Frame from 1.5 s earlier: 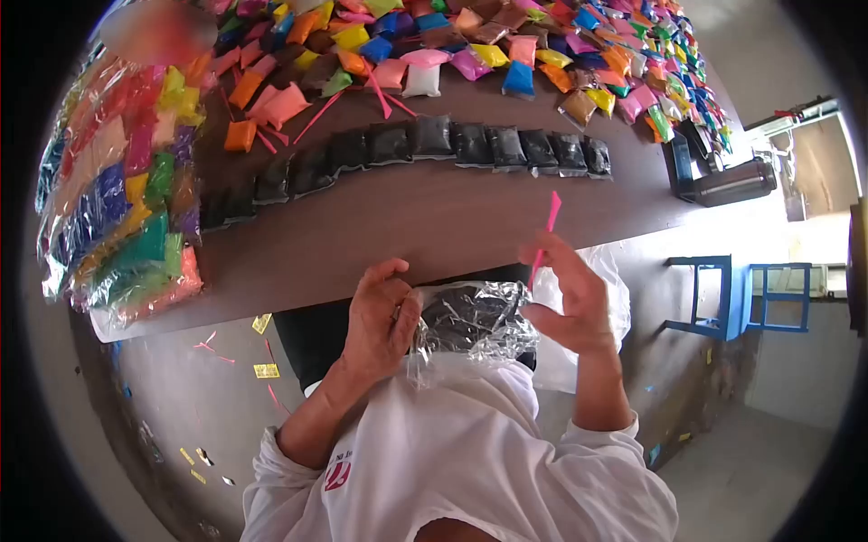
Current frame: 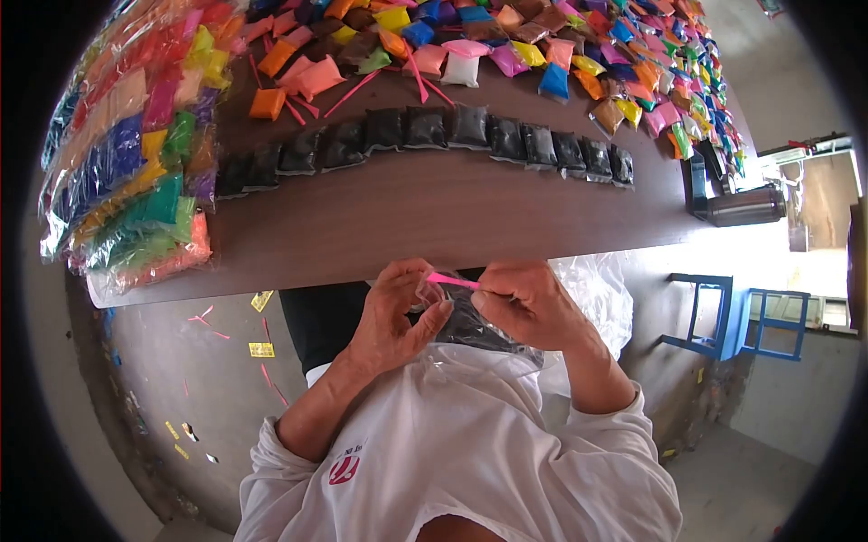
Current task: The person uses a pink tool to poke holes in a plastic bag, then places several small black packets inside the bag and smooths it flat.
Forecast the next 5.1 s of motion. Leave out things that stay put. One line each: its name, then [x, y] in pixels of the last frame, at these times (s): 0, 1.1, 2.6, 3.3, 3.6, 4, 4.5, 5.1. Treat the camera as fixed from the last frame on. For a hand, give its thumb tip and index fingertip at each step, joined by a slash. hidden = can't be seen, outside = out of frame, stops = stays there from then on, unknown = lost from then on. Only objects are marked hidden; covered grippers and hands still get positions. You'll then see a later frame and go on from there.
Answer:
pink plastic sculpting tool: [468, 285] [521, 217] [474, 268] [484, 281] [474, 283] [477, 275] [467, 285] [488, 263]
clear plastic bag: [475, 328] [483, 304] [452, 312] [449, 311] [450, 313] [451, 314] [452, 317] [458, 310]
left hand: [445, 308]/[439, 301] [442, 279]/[431, 289] [415, 275]/[426, 309] stops
right hand: [480, 297]/[502, 307] [497, 261]/[510, 208] [461, 260]/[456, 244] [469, 258]/[470, 256] [458, 263]/[465, 267] [461, 260]/[467, 263] [454, 263]/[460, 267] [468, 248]/[471, 248]

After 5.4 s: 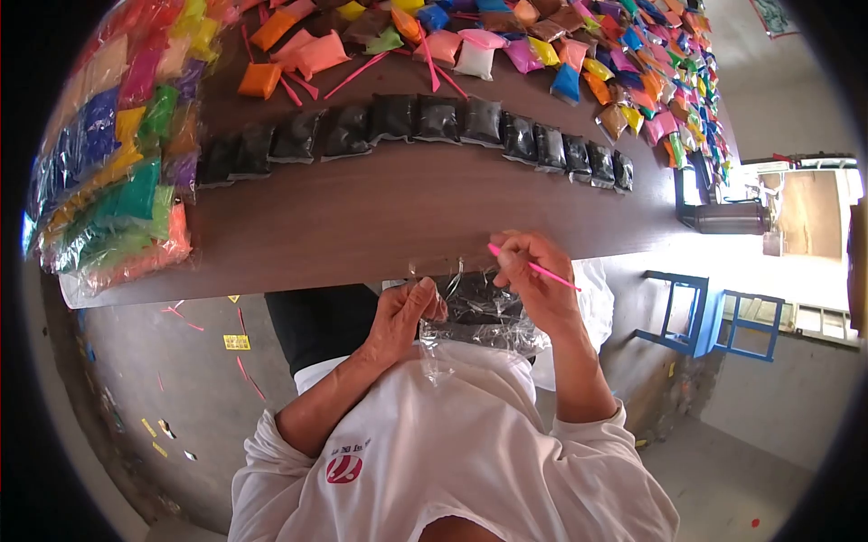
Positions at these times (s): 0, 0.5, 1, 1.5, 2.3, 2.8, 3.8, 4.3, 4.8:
pink plastic sculpting tool: [534, 267] [517, 311] [537, 277] [529, 318] [541, 369] [692, 339] [526, 231] [534, 216] [524, 211]
clear plastic bag: [475, 314] [475, 322] [485, 320] [485, 321] [524, 307] [582, 343] [452, 304] [464, 307] [462, 296]
left hand: [424, 280]/[429, 316] [428, 285]/[435, 321] [433, 293]/[437, 325] [446, 299]/[440, 329] [451, 309]/[451, 344] [437, 293]/[445, 335] [378, 284]/[387, 308] [357, 289]/[384, 307] [353, 293]/[386, 311]
right hand: [498, 254]/[500, 258] [485, 303]/[489, 292] [499, 290]/[501, 290] [495, 313]/[501, 300] [512, 346]/[518, 336] [666, 397]/[633, 403] [522, 234]/[532, 267] [524, 233]/[542, 257] [506, 226]/[520, 251]

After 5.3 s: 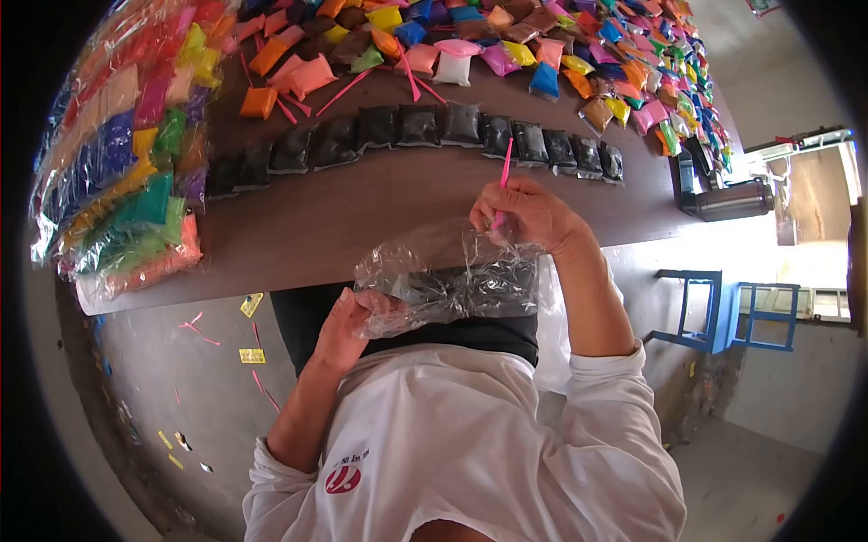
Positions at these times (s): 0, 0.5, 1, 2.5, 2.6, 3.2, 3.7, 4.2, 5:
pink plastic sculpting tool: [503, 183] [549, 178] [576, 246] [564, 221] [564, 229] [554, 230] [565, 236] [568, 224] [573, 228]
clear plastic bag: [454, 280] [460, 278] [466, 275] [470, 280] [470, 282] [473, 285] [484, 278] stops
left hand: [340, 289]/[378, 312] [373, 294]/[386, 322] [375, 288]/[387, 315] [396, 303]/[405, 332] [395, 308]/[404, 333] [403, 304]/[407, 332] [434, 299]/[431, 332] stops
right hand: [488, 189]/[495, 219] [527, 178]/[515, 195] [543, 235]/[544, 221] [545, 212]/[550, 211] [545, 220]/[548, 218] [536, 216]/[543, 215] [548, 221]/[554, 219] [556, 212]/[561, 211] [560, 217]/[566, 217]

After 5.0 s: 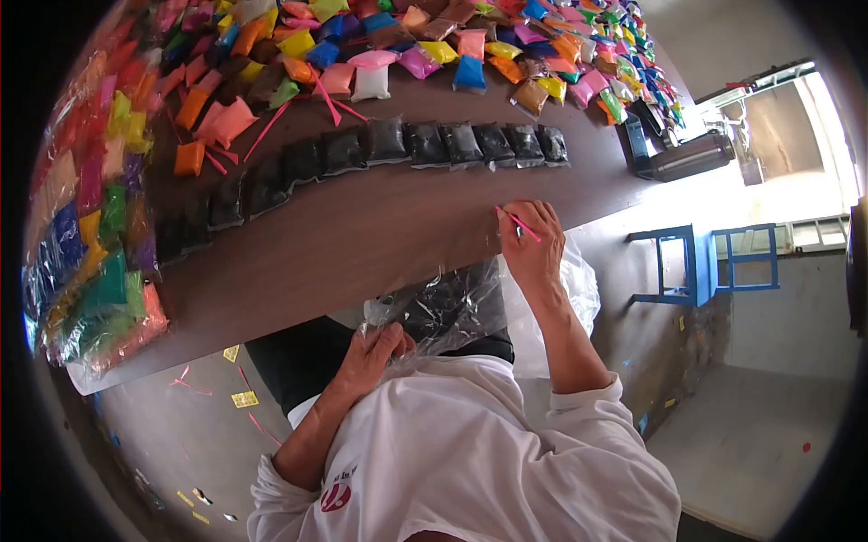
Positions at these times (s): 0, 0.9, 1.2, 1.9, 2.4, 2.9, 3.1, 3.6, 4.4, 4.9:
pink plastic sculpting tool: [519, 224] [528, 219] [528, 248] [519, 241] [516, 224] [526, 239] [522, 237] [560, 226] [544, 229] [515, 255]
right hand: [503, 215]/[509, 213] [514, 209]/[518, 207] [499, 231]/[504, 228] [497, 232]/[502, 228] [504, 214]/[512, 217] [504, 232]/[509, 230] [500, 230]/[506, 227] [526, 219]/[530, 213] [515, 218]/[520, 217] [496, 239]/[500, 235]

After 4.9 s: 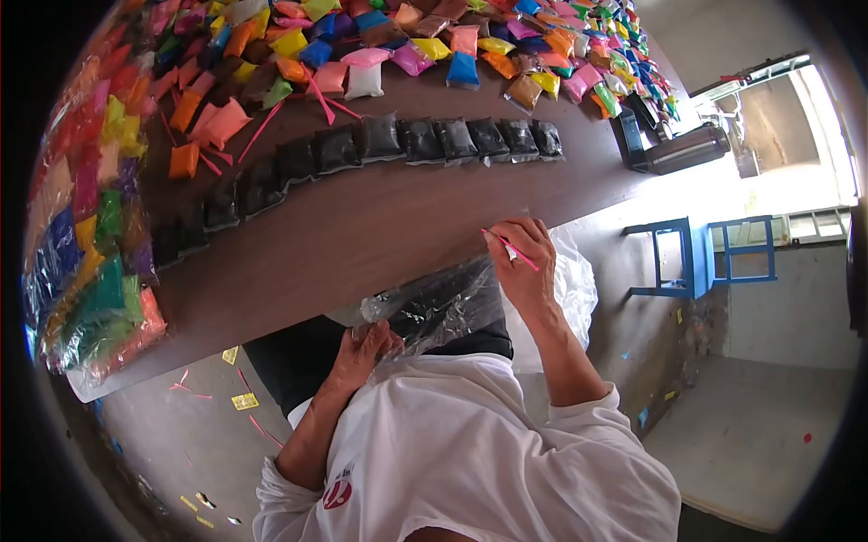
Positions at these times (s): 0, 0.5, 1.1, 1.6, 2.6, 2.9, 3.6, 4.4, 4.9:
pink plastic sculpting tool: [511, 249] [514, 226] [563, 264] [462, 351] [598, 317] [532, 284] [518, 273] [554, 273] [451, 278]
clear plastic bag: [437, 298] [437, 298] [444, 292] [471, 294] [511, 330] [485, 338] [457, 332] [448, 313] [429, 318]
left hand: [382, 319]/[386, 347] [392, 323]/[390, 354] [384, 324]/[386, 355] [448, 360]/[454, 344] [411, 314]/[429, 343] [340, 287]/[395, 324] [363, 293]/[391, 324] [376, 289]/[390, 327] [370, 289]/[381, 328]
right hand: [492, 235]/[496, 230] [501, 217]/[507, 213] [524, 249]/[520, 240] [421, 348]/[448, 317] [601, 330]/[593, 353] [537, 295]/[548, 313] [515, 276]/[513, 284] [517, 255]/[510, 243] [422, 275]/[423, 262]

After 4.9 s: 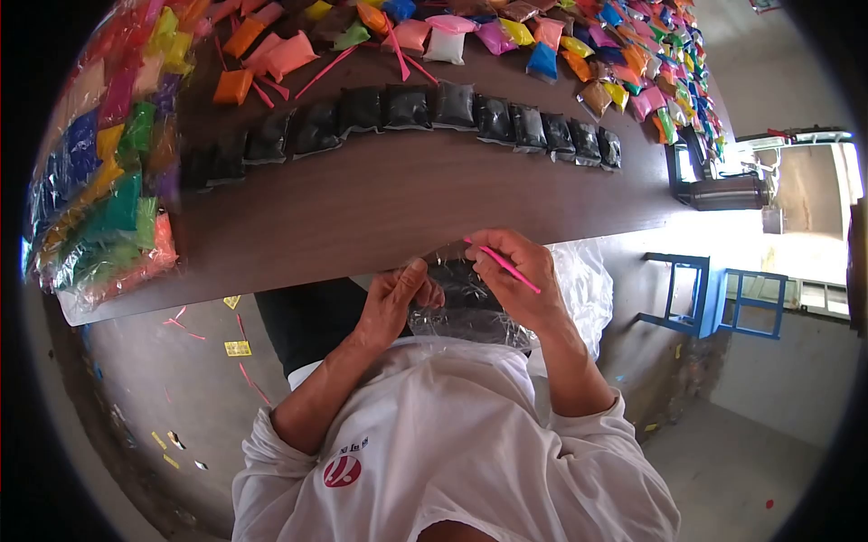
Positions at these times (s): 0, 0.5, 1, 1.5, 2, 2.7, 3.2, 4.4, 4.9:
pink plastic sculpting tool: [503, 264] [512, 246] [493, 259] [486, 258] [491, 270] [487, 274] [490, 255] [482, 274] [491, 259]
right hand: [475, 256]/[477, 242] [484, 238]/[488, 226] [473, 249]/[472, 241] [475, 233]/[478, 231] [468, 248]/[476, 248] [465, 250]/[469, 248] [467, 239]/[471, 236] [457, 254]/[460, 251] [460, 244]/[465, 240]

